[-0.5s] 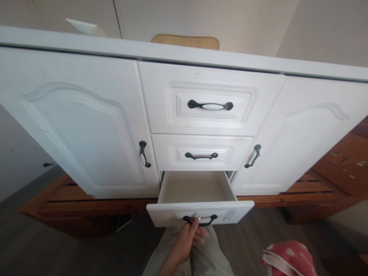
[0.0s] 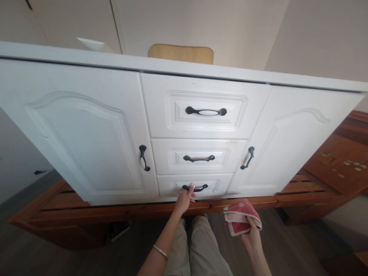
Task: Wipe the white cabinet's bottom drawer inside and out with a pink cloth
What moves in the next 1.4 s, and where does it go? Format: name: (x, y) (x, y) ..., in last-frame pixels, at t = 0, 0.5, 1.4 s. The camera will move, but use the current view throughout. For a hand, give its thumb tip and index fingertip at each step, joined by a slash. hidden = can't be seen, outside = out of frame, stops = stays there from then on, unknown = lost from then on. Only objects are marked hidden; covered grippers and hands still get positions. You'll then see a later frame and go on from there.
pink cloth: (241, 215) (204, 180) (216, 197)
left hand: (193, 185)/(195, 196) (190, 242)/(196, 249) (195, 250)/(198, 256)
right hand: (246, 214)/(246, 214) (203, 179)/(204, 176) (215, 202)/(210, 194)

